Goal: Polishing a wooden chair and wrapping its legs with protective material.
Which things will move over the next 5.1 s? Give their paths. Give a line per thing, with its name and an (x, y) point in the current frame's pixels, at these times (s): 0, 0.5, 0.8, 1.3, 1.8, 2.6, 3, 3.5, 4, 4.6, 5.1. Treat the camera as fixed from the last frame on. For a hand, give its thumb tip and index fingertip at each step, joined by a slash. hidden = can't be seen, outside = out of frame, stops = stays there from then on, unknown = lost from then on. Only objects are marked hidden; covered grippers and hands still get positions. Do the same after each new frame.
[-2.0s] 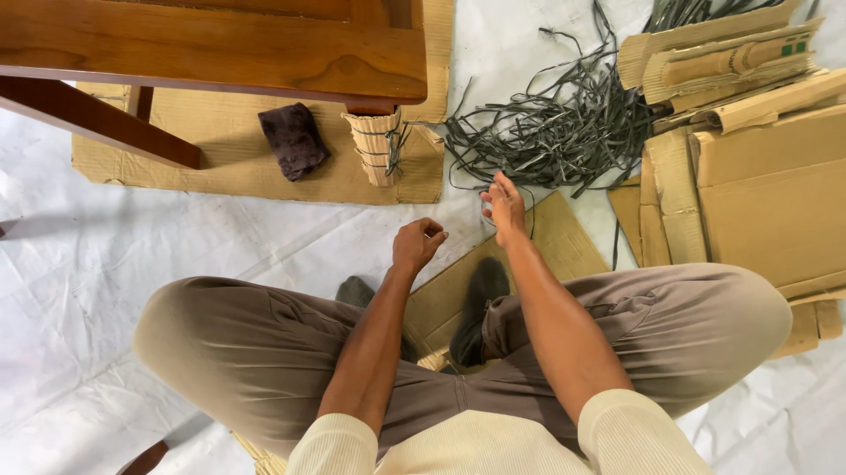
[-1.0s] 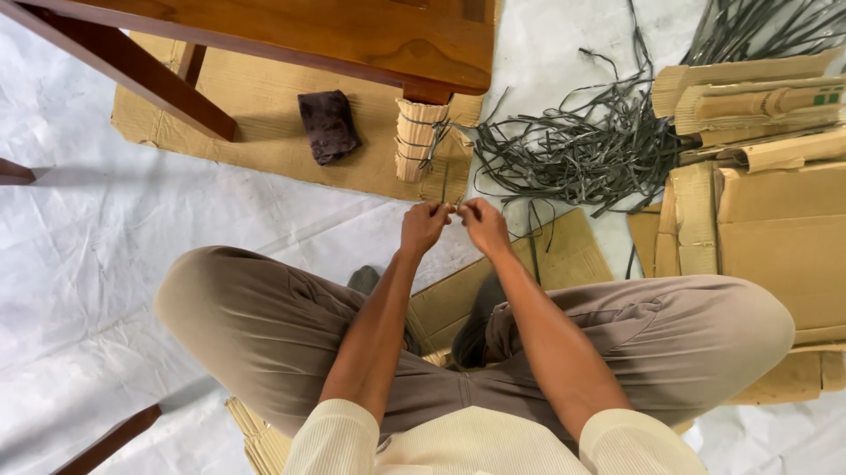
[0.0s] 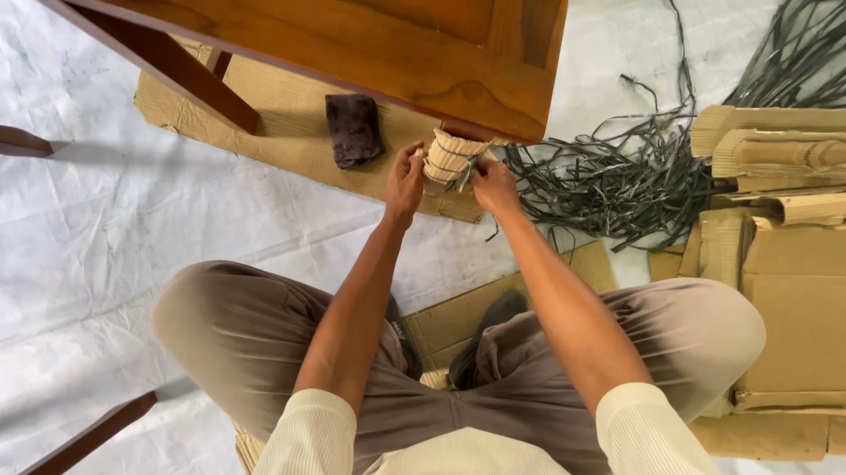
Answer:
black plastic tie strip: (481, 169) (424, 163) (423, 159) (421, 157) (454, 180) (448, 195) (445, 202) (446, 200) (442, 179) stops
left hand: (419, 152)/(426, 147) (416, 159)/(421, 151) (405, 158)/(405, 147) (407, 168)/(409, 169) (440, 182)/(439, 189) (448, 187)/(447, 194) (446, 192)/(447, 193) (446, 201)/(446, 195) (445, 194)/(444, 191) (438, 179)/(446, 182) (443, 185)/(445, 181)
right hand: (473, 169)/(470, 165) (470, 178)/(465, 165) (478, 170)/(473, 165) (473, 174)/(473, 181) (461, 189)/(459, 193) (456, 198)/(456, 193) (446, 185)/(449, 181) (449, 183)/(455, 184) stops

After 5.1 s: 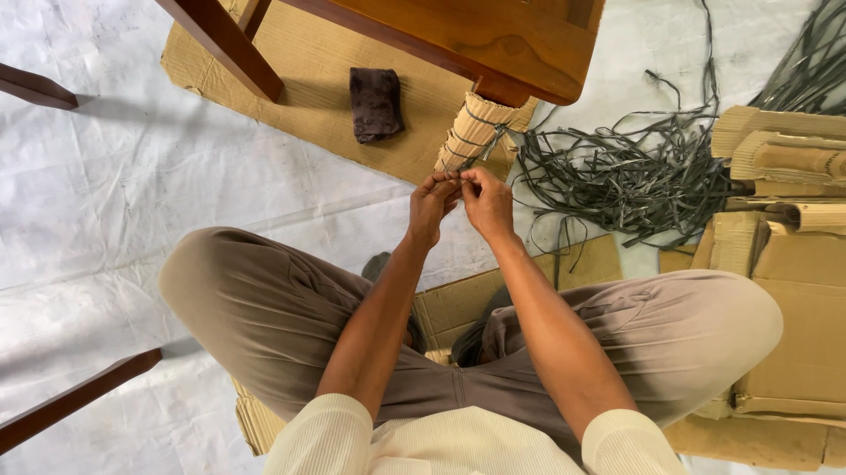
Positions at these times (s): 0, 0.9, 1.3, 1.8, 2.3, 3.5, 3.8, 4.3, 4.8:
left hand: (453, 181)/(455, 177) (447, 184)/(442, 185) (440, 184)/(438, 185) (440, 184)/(444, 175) (451, 188)/(454, 185) (451, 175)/(451, 182) stops
right hand: (465, 181)/(466, 176) (473, 172)/(481, 172) (477, 167)/(483, 162) (476, 172)/(482, 170) (463, 178)/(460, 175) (460, 181)/(463, 177) (459, 182)/(462, 177) (461, 180)/(467, 179) (459, 181)/(461, 176)

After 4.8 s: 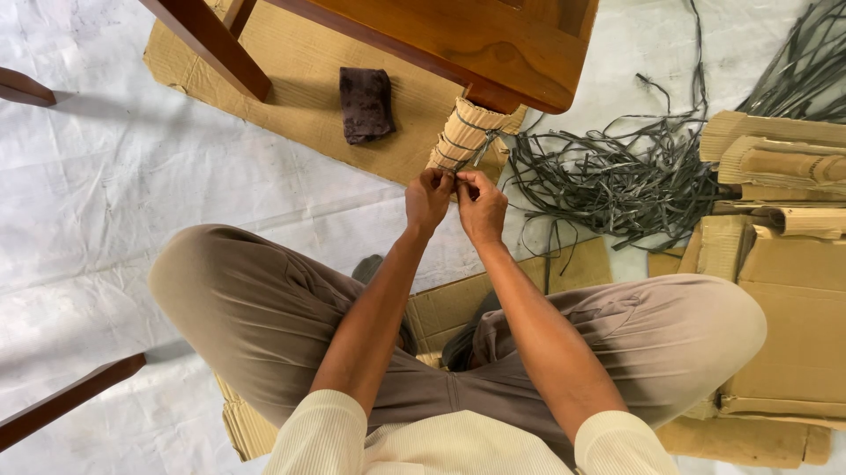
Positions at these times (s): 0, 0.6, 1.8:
right hand: (460, 181)/(462, 176) (457, 181)/(458, 176) (477, 173)/(484, 176)

